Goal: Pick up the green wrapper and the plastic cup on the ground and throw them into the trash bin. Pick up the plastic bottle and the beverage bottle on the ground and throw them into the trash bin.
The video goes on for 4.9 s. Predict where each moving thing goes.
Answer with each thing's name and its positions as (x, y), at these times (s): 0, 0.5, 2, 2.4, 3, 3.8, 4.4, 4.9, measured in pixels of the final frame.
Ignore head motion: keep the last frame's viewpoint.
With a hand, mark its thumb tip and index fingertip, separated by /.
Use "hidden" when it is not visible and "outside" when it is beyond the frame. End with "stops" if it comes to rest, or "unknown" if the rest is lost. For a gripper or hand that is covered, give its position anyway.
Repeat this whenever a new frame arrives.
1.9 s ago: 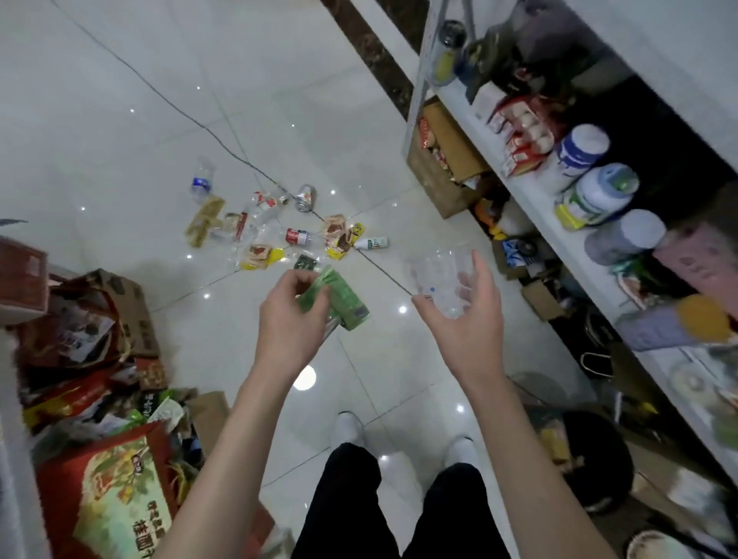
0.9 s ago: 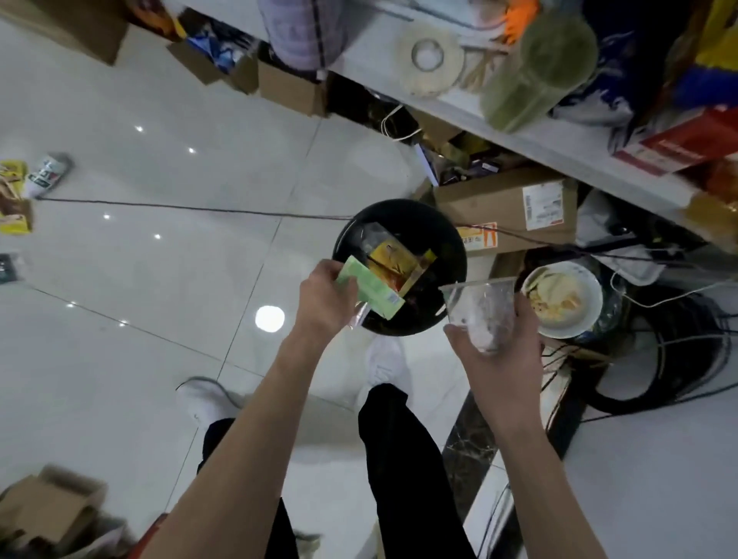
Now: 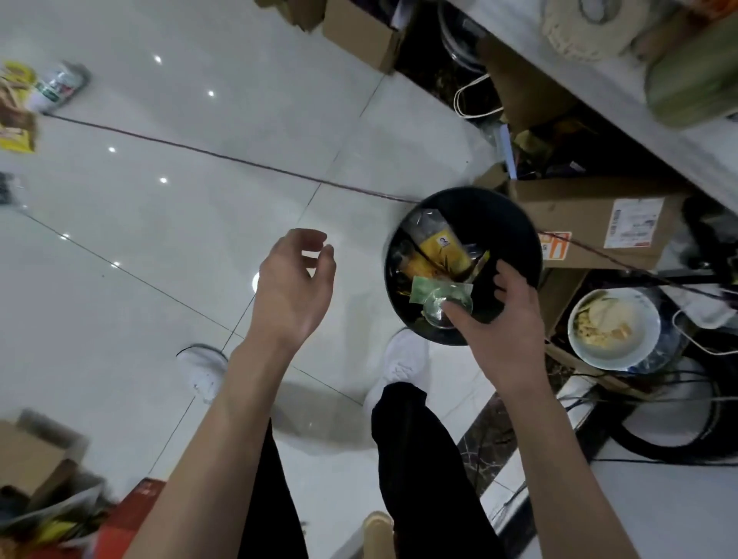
left hand: (325, 245)/(325, 236) outside outside outside outside outside unknown
right hand: (443, 307)/(496, 264) (162, 302)/(253, 191) outside outside (63, 110)/(47, 88) unknown

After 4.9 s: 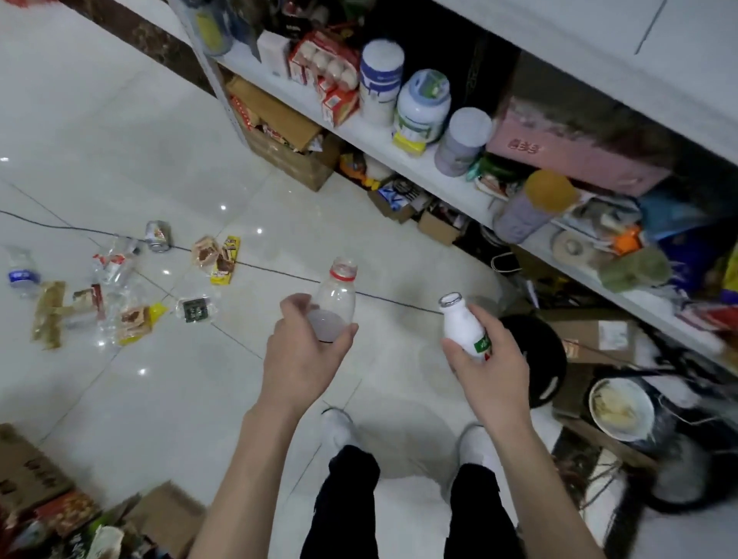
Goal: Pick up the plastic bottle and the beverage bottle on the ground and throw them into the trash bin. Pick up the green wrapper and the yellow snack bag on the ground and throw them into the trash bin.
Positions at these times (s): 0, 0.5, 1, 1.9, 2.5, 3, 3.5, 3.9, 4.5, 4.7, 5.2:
clear plastic bottle with red label and red neck ring: (327, 317) (532, 363) (561, 353) stops
small white AD drink bottle: (466, 328) (587, 387) (549, 373) (499, 343) stops
yellow snack bag: (226, 259) (226, 259) (226, 259) (226, 259) (226, 259) (226, 259) (226, 259) (226, 259) (225, 262) (228, 261) (246, 268)
left hand: (356, 326)/(306, 299) (562, 357)/(510, 335) (532, 352)/(504, 340) (449, 327)/(429, 313) (102, 403)/(102, 381) outside outside (31, 267)/(35, 274) (192, 302)/(182, 290) (200, 307)/(191, 290) (196, 309)/(185, 305)
right hand: (445, 340)/(467, 307) (595, 376)/(612, 364) (576, 365)/(587, 357) (503, 335)/(514, 310) (225, 345)/(234, 308) (67, 225)/(77, 194) outside (88, 219)/(90, 200) (216, 265)/(210, 251) (224, 271)/(214, 254) (234, 276)/(231, 266)

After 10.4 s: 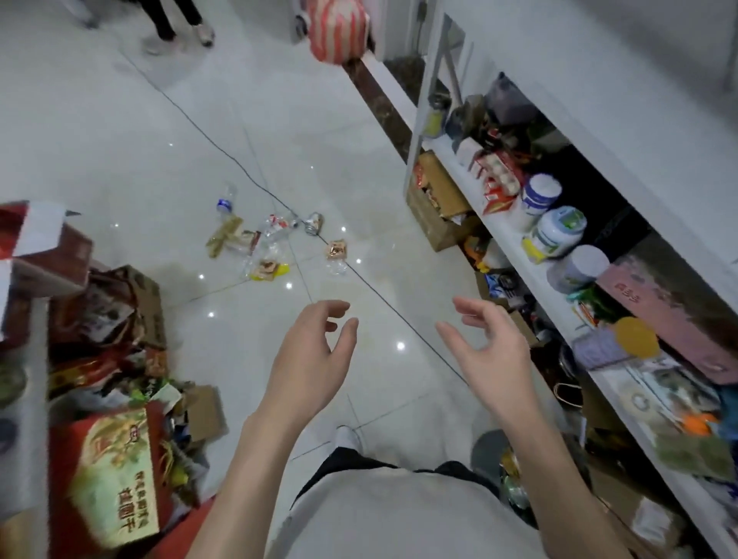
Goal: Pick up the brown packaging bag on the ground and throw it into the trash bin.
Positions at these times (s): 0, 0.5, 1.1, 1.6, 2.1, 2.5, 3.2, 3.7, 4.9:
brown and clear packaging bag: (268, 269) (268, 269) (268, 269) (268, 269) (268, 269) (274, 264) (267, 252) (246, 194) (342, 229)
brown and clear packaging bag: (336, 250) (336, 250) (336, 250) (336, 250) (336, 250) (337, 247) (336, 238) (320, 168) (453, 237)
left hand: (352, 318)/(348, 302) (217, 253)/(216, 249) (219, 139)/(215, 144) (248, 203)/(246, 203) (280, 256)/(273, 252) (279, 267)/(273, 262) (262, 250)/(267, 246) (236, 182)/(245, 179) (321, 213)/(338, 209)
right hand: (440, 325)/(452, 300) (330, 229)/(338, 210) (301, 125)/(307, 114) (308, 201)/(313, 193) (328, 243)/(330, 236) (323, 252)/(331, 243) (326, 239)/(329, 230) (306, 165)/(310, 151) (424, 231)/(450, 209)

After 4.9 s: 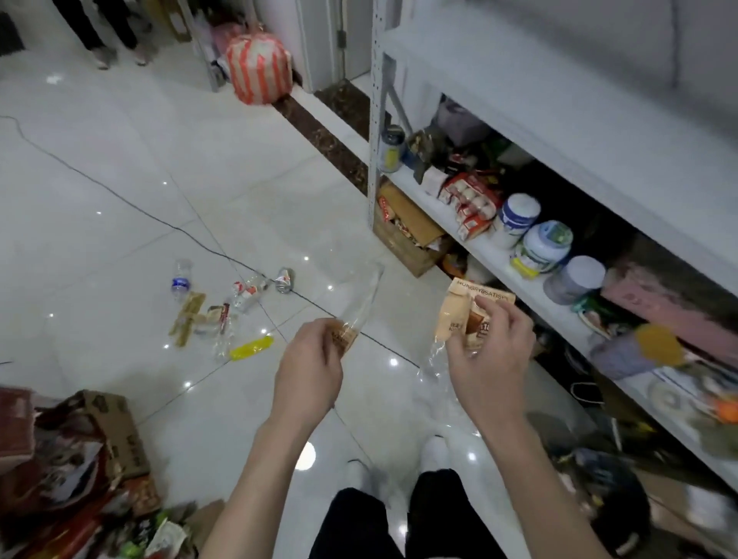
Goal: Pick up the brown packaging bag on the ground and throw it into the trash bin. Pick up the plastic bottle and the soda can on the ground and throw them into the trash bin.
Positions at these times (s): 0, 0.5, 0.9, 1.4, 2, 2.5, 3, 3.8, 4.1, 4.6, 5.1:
brown and clear packaging bag: (345, 334) (567, 443) (671, 521) (598, 496) (563, 493) (563, 493) (563, 493) hidden hidden hidden hidden
brown and clear packaging bag: (473, 313) outside outside outside (621, 506) (592, 503) (592, 503) hidden hidden hidden hidden
left hand: (325, 339)/(342, 326) (603, 458)/(614, 455) outside (638, 504)/(630, 501) (576, 472)/(573, 464) (707, 502)/(698, 486) outside outside (135, 495)/(127, 466) (127, 245)/(123, 240) (97, 223)/(98, 223)
right hand: (454, 334)/(476, 301) outside outside outside (634, 506)/(651, 510) outside outside (436, 488)/(438, 423) (306, 378)/(306, 329) (236, 203)/(238, 178) (187, 184)/(190, 166)

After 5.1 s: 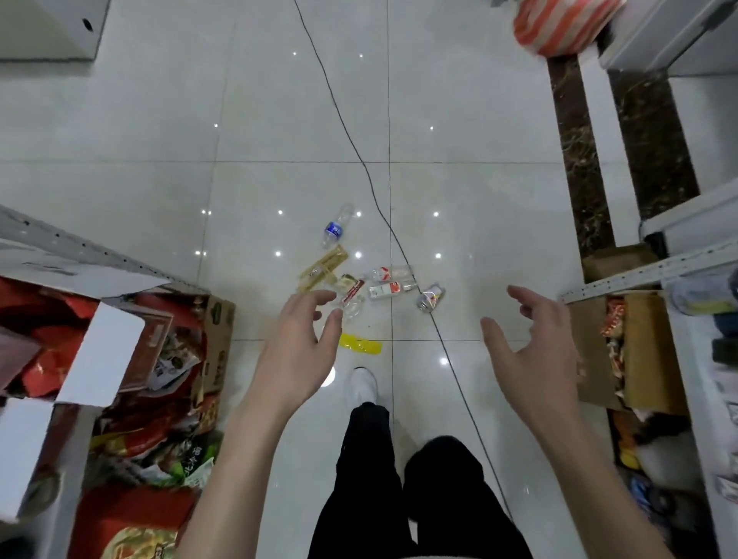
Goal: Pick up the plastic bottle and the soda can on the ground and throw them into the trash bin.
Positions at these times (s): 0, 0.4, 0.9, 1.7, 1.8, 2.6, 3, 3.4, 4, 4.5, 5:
clear bottle with red, white and green label: (390, 288) (390, 288) (390, 288) (389, 288) (388, 288) (395, 250) (443, 116) outside (565, 48) outside hidden
silver soda can: (430, 297) (430, 297) (430, 297) (430, 293) (429, 292) (456, 263) (559, 142) outside outside hidden hidden
left hand: (339, 307)/(337, 291) (370, 245)/(370, 237) (393, 273)/(394, 268) (394, 296)/(396, 283) (393, 298)/(396, 282) (410, 260)/(399, 236) (472, 130)/(441, 83) outside (657, 78)/outside unknown
right hand: (487, 320)/(508, 287) (450, 273)/(464, 255) (430, 289)/(440, 280) (423, 288)/(438, 281) (421, 287)/(437, 280) (445, 260)/(467, 242) (534, 136)/(593, 89) outside outside unknown

